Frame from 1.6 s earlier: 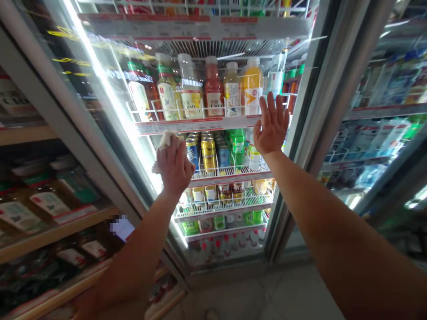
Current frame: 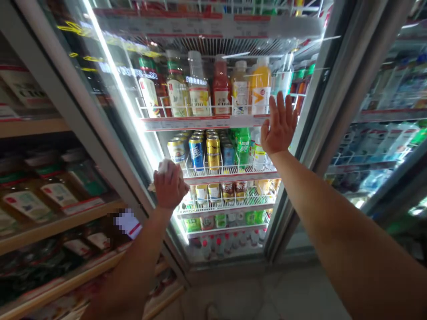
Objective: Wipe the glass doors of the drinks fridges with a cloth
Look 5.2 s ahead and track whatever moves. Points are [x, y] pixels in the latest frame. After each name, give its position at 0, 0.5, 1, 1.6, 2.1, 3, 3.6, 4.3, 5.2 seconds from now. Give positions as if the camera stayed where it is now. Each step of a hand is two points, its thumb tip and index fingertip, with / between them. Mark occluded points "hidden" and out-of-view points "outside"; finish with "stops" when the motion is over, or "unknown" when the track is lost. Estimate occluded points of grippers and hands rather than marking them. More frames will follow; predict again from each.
beige cleaning cloth: [167, 172] [182, 150] [215, 158] [215, 150] [221, 158] [246, 182] [262, 190] [270, 153] [223, 187]
left hand: [183, 180]/[178, 165] [200, 160]/[199, 142] [221, 168]/[229, 152] [223, 164]/[231, 145] [231, 169]/[234, 150] [185, 168]/[179, 151] stops
right hand: [266, 122]/[268, 97] [266, 122]/[270, 98] [266, 122]/[269, 98] [267, 121]/[270, 99] [265, 135]/[266, 114] [256, 179]/[244, 174] [266, 190]/[254, 187] [267, 166]/[261, 154] [225, 193]/[213, 192]

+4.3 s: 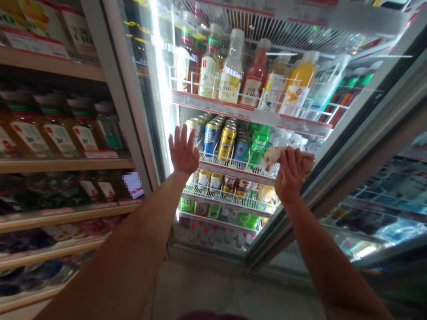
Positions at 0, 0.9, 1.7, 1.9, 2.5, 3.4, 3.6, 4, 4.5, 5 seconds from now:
beige cleaning cloth: [286, 159] [225, 178] [220, 166] [225, 163] [248, 136] [263, 131] [292, 125] [270, 113] [254, 89] [217, 92]
right hand: [278, 172]/[274, 157] [225, 185]/[214, 179] [218, 176]/[207, 168] [222, 171]/[211, 164] [238, 150]/[229, 140] [257, 144]/[247, 135] [276, 140]/[272, 125] [259, 130]/[251, 115] [241, 109]/[231, 90] [210, 112]/[197, 100]

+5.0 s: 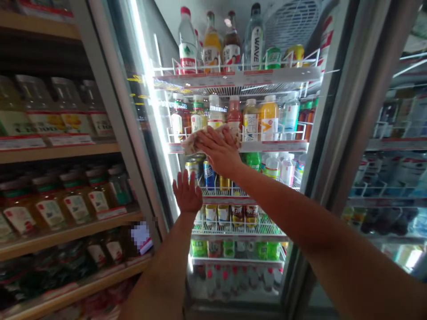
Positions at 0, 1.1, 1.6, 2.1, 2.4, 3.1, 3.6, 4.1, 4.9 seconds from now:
beige cleaning cloth: [208, 140] [225, 86] [203, 27] outside [247, 37] [298, 16] [290, 34] [324, 33] [319, 25]
left hand: [198, 186]/[193, 171] [188, 88]/[180, 69] [189, 92]/[182, 68] [190, 92]/[180, 69] [188, 92]/[179, 69] [203, 80]/[191, 48] [202, 79]/[190, 47] [205, 80]/[191, 49] [206, 74]/[196, 48]
right hand: [206, 155]/[194, 149] [221, 102]/[208, 93] [201, 47]/[189, 31] [266, 15]/outside [255, 52]/[247, 35] [279, 48]/[283, 24] [284, 60]/[279, 42] [310, 67]/[309, 46] [307, 64]/[309, 39]

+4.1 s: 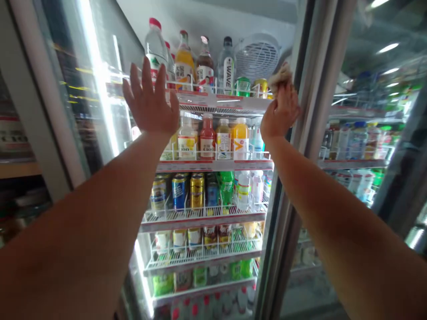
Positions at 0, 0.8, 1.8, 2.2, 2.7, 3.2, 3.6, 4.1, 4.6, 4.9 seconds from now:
beige cleaning cloth: [283, 80] [279, 73] [254, 48] [220, 69] [229, 40] [215, 54] [213, 52] [228, 45] [201, 49] [171, 49]
left hand: [176, 100]/[160, 67] [176, 97]/[166, 69] [173, 98]/[163, 67] [173, 97]/[164, 67] [173, 97]/[163, 68] [173, 95]/[163, 67] [156, 95]/[141, 68] [139, 100]/[128, 70] stops
right hand: [274, 103]/[272, 86] [271, 101]/[272, 81] [245, 71]/[250, 49] [222, 86]/[215, 69] [224, 67]/[223, 39] [191, 66]/[188, 45] [210, 71]/[207, 51] [222, 68]/[225, 44] [185, 61]/[174, 30] [175, 65]/[165, 43]

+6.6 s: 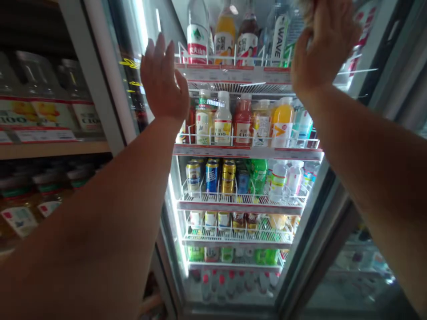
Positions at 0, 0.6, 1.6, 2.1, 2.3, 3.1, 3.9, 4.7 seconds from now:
beige cleaning cloth: [320, 11] [297, 34] [319, 52] [341, 46] [305, 78] [352, 21] [279, 61] [293, 51]
left hand: [177, 77]/[174, 44] [176, 79]/[174, 51] [190, 120]/[185, 94] [190, 120]/[185, 96] [191, 120]/[185, 97] [189, 128]/[185, 103] stops
right hand: [302, 44]/outside [287, 76]/[284, 44] [305, 78]/[302, 55] [322, 77]/[331, 45] [299, 96]/[292, 75] [337, 54]/[345, 20] [272, 84]/[260, 63] [287, 76]/[278, 51]

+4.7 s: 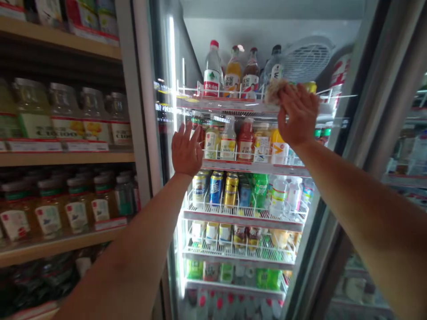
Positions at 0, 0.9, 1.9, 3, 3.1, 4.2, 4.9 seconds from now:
beige cleaning cloth: [284, 93] [308, 62] [274, 121] [306, 99] [303, 101] [193, 129] [200, 136]
right hand: [280, 109]/[272, 92] [304, 78]/[305, 66] [271, 131]/[262, 120] [297, 119]/[293, 102] [297, 119]/[294, 101] [196, 151]/[194, 132] [311, 127]/[321, 105]

